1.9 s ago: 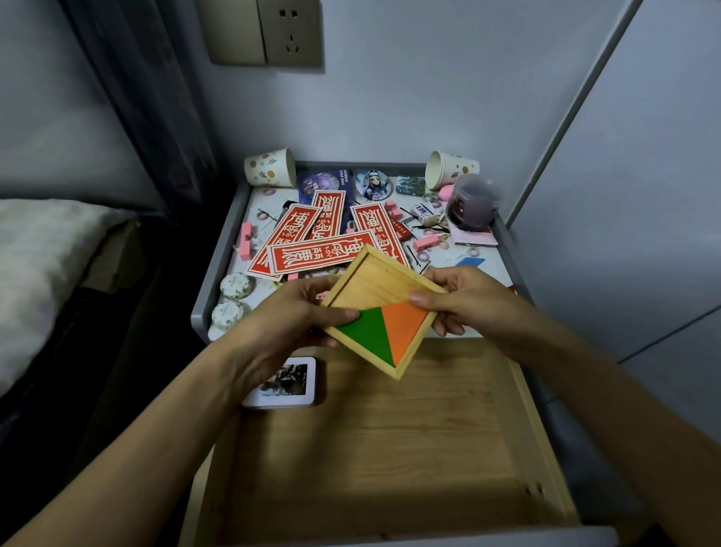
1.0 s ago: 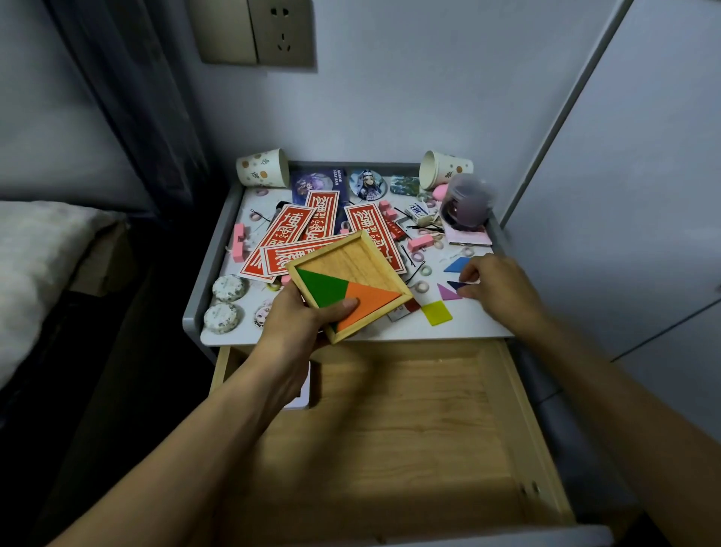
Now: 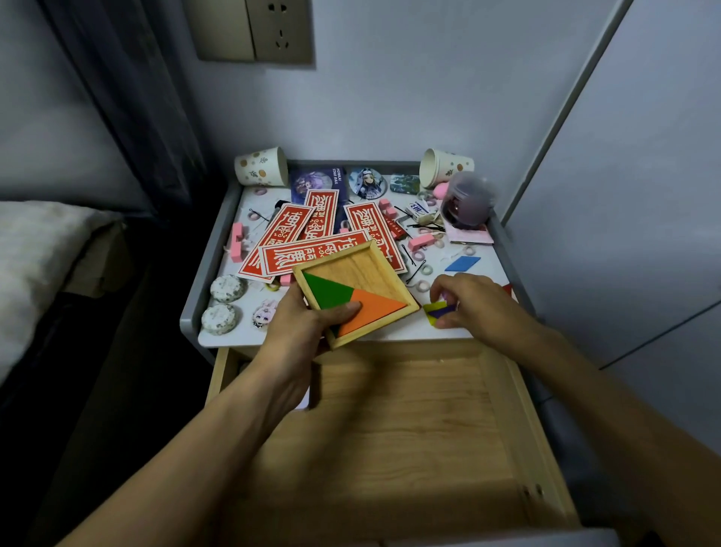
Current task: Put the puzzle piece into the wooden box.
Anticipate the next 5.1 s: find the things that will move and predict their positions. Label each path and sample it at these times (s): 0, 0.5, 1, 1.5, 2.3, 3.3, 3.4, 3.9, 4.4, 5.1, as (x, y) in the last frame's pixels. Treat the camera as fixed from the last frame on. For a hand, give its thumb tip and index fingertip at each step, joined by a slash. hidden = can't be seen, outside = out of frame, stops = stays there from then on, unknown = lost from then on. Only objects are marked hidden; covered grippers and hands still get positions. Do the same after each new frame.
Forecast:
wooden tangram tray: (356, 293) (358, 291) (376, 304) (368, 310) (363, 311) (352, 301) (348, 297) (341, 292) (346, 300) (390, 322)
dark purple triangle piece: (443, 310) (453, 266) (409, 279) (406, 280) (398, 328) (388, 313) (385, 309) (377, 299) (384, 309) (426, 338)
yellow square piece: (434, 309) (432, 275) (387, 291) (378, 302) (374, 301) (372, 296) (370, 292) (361, 284) (367, 292) (409, 318)
pink triangle piece: (447, 292) (447, 292) (447, 292) (447, 292) (447, 292) (447, 292) (446, 291) (462, 251) (466, 268) (401, 266)
blue parallelogram piece: (462, 264) (462, 264) (462, 264) (462, 264) (462, 264) hidden hidden (454, 265) (455, 271) (385, 280)
left hand: (360, 305)/(342, 276) (360, 305)/(344, 274) (375, 320)/(366, 282) (374, 307)/(361, 286) (367, 305)/(355, 285) (355, 296)/(343, 279) (352, 292)/(339, 275) (333, 274)/(328, 269) (335, 280)/(335, 273) (374, 306)/(372, 293)
right hand: (434, 326)/(431, 301) (436, 276)/(440, 264) (389, 285)/(396, 275) (405, 272)/(399, 252) (390, 307)/(387, 291) (449, 274)/(449, 265) (439, 290)/(445, 279) (460, 259)/(458, 250) (459, 274)/(462, 270) (389, 274)/(386, 268)

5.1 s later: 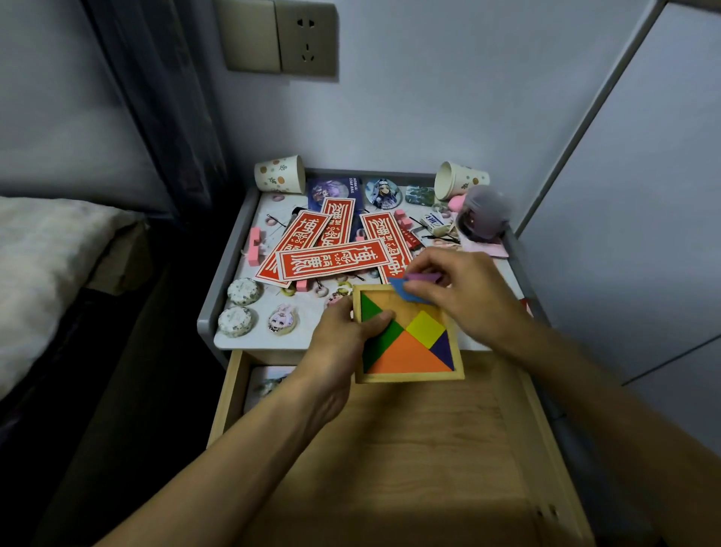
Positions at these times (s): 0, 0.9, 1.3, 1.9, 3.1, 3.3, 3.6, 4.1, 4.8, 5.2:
wooden tangram tray: (407, 332) (402, 334) (400, 333) (385, 326) (398, 328) (397, 328) (396, 330) (402, 334) (403, 339) (393, 335)
dark purple triangle piece: (443, 350) (438, 351) (437, 354) (425, 335) (437, 339) (436, 339) (434, 342) (440, 350) (440, 358) (430, 349)
yellow square piece: (425, 329) (421, 331) (417, 336) (403, 319) (416, 322) (418, 323) (417, 324) (425, 332) (426, 337) (415, 331)
pink triangle piece: (424, 276) (413, 268) (391, 319) (383, 311) (397, 312) (389, 312) (388, 313) (395, 318) (399, 323) (387, 318)
blue parallelogram piece: (406, 290) (393, 305) (378, 301) (369, 295) (373, 300) (376, 301) (376, 301) (383, 304) (387, 308) (374, 304)
red triangle piece: (524, 303) (524, 303) (524, 303) hidden (489, 304) (484, 306) (479, 285) (443, 280) (423, 308) (412, 301)
left hand: (392, 316)/(389, 303) (394, 311)/(392, 301) (381, 302)/(389, 300) (375, 295)/(372, 296) (395, 304)/(381, 300) (403, 315)/(381, 299) (406, 322)/(376, 298) (415, 329)/(380, 300) (416, 334)/(383, 301) (402, 326)/(371, 299)
right hand: (408, 284)/(405, 278) (419, 268)/(410, 257) (385, 312)/(392, 305) (474, 284)/(478, 275) (476, 314)/(496, 299) (474, 319)/(489, 305) (465, 289)/(473, 266) (438, 276)/(427, 251) (414, 297)/(418, 287) (415, 290)/(415, 284)

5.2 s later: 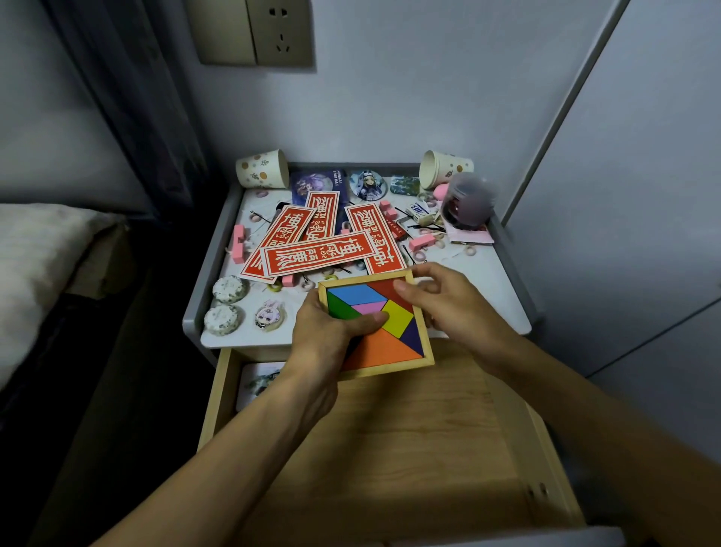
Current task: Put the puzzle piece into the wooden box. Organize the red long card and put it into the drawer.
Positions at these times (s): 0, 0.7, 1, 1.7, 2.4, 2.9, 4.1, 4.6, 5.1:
wooden tangram tray: (375, 324) (324, 371) (304, 443) (274, 463) stops
dark purple triangle piece: (412, 336) (358, 404) (335, 469) (299, 479) stops
yellow square piece: (397, 319) (347, 372) (323, 441) (289, 459) stops
pink triangle piece: (370, 308) (328, 352) (304, 426) (275, 448) stops
blue parallelogram piece: (356, 294) (327, 334) (297, 407) (272, 434) stops
red triangle piece: (393, 290) (359, 341) (333, 412) (298, 430) stops
long red card: (318, 254) (318, 254) (318, 254) (318, 254) (318, 254) (318, 254) (306, 220) (322, 264) (350, 278)
long red card: (375, 238) (375, 238) (375, 238) (375, 238) (375, 238) (375, 238) (387, 222) (366, 274) (398, 259)
long red card: (281, 237) (281, 237) (281, 237) (281, 237) (281, 237) (281, 237) (288, 241) (311, 274) (299, 284)
left hand: (387, 315)/(356, 290) (318, 318)/(309, 332) (241, 376)/(211, 376) (201, 398)/(208, 391) (206, 398)/(210, 392) (266, 288)/(249, 282) (286, 222)/(273, 221) (309, 279)/(302, 289) (287, 250)/(292, 264)
right hand: (398, 279)/(399, 273) (359, 364)/(350, 371) (335, 432)/(330, 441) (302, 445)/(302, 456) (298, 434)/(310, 441) (330, 344)/(338, 353) (388, 215)/(412, 172) (367, 263)/(361, 252) (395, 249)/(387, 245)

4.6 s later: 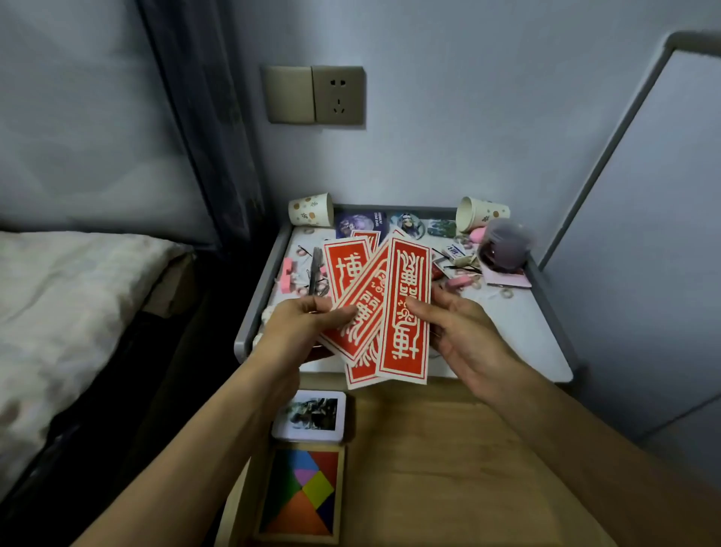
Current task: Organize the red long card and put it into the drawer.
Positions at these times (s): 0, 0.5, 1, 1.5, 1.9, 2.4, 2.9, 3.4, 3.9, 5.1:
long red card: (366, 299) (390, 313) (370, 341) (375, 327) (359, 308) (348, 316) (347, 305) (386, 366) hidden hidden
long red card: (406, 310) (436, 298) (420, 318) (446, 296) (439, 310) (427, 314) (429, 278) (399, 323) (287, 291) (305, 282)
long red card: (356, 307) (343, 316) (380, 371) (367, 318) (360, 304) (337, 317) (337, 308) (370, 365) hidden hidden
long red card: (365, 239) (365, 239) (365, 239) (365, 239) (365, 239) (365, 239) (365, 239) (365, 239) (365, 239) (409, 269)
left hand: (354, 311)/(346, 320) (335, 284)/(338, 297) (392, 292)/(398, 316) (361, 309)/(334, 277) (351, 298)/(357, 291) (347, 300)/(336, 285) (342, 285)/(350, 285) (392, 297)/(404, 302) (281, 269)/(283, 255) (312, 254)/(326, 250)
right hand: (408, 300)/(402, 289) (435, 288)/(427, 284) (417, 299)/(410, 293) (455, 281)/(441, 281) (441, 289)/(436, 282) (433, 297)/(433, 267) (452, 282)/(430, 265) (402, 301)/(412, 319) (370, 276)/(377, 269) (427, 276)/(407, 257)

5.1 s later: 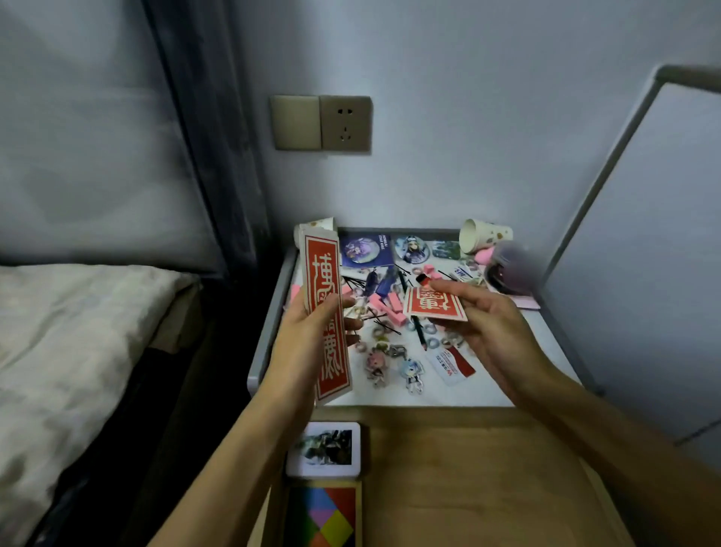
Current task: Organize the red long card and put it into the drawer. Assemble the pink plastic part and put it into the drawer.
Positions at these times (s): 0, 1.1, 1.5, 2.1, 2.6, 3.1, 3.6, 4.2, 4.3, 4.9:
long red card: (435, 302) (441, 346) (449, 339) (447, 358) (423, 368) (392, 418) (403, 499) (384, 491) stops
left hand: (336, 289)/(348, 283) (447, 377)/(442, 359) (436, 371)/(440, 362) (425, 352)/(433, 376) (411, 377)/(406, 395) (368, 402)/(363, 413) (303, 440)/(289, 423) (287, 439)/(286, 438) (288, 442)/(287, 439) (328, 416)/(304, 422)
right hand: (449, 307)/(428, 288) (431, 322)/(439, 280) (440, 329)/(467, 271) (456, 329)/(463, 280) (448, 373)/(437, 364) (420, 415)/(411, 419) (417, 493)/(414, 502) (401, 490)/(404, 488) (399, 491)/(403, 488) (423, 474)/(427, 472)

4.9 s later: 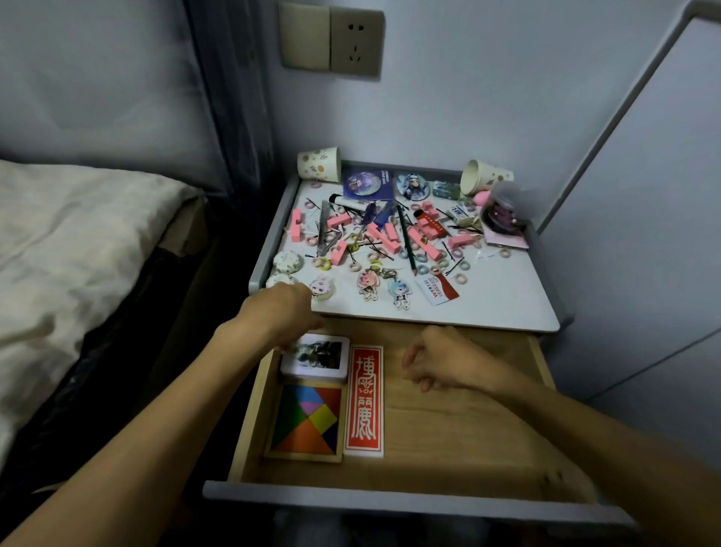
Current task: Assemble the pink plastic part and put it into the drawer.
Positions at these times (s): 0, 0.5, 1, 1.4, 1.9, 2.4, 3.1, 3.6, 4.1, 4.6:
pink notched plastic piece: (295, 224) (295, 224) hidden hidden hidden (316, 215) (372, 255) (400, 290) (406, 283) (386, 282)
pink notched plastic piece: (382, 238) (382, 238) (382, 238) (375, 230) (372, 214) (372, 211) (419, 262) (422, 284) (425, 307) (427, 288)
pink notched plastic piece: (424, 242) (424, 242) (408, 229) (396, 219) (381, 207) (383, 204) (439, 260) (437, 280) (433, 299) (441, 281)
left hand: (322, 317)/(300, 321) (321, 245)/(319, 236) (311, 219)/(308, 205) (297, 216)/(297, 204) (294, 215)/(286, 220) (317, 208)/(299, 212) (379, 260)/(378, 261) (403, 283)/(410, 287) (414, 277)/(407, 248) (392, 269)/(391, 261)
right hand: (401, 372)/(405, 371) (428, 243)/(427, 230) (406, 224)/(403, 226) (385, 237)/(391, 239) (375, 215)/(383, 219) (375, 213)/(382, 216) (423, 255)/(406, 262) (417, 274)/(404, 283) (412, 291)/(399, 307) (424, 281)/(410, 269)

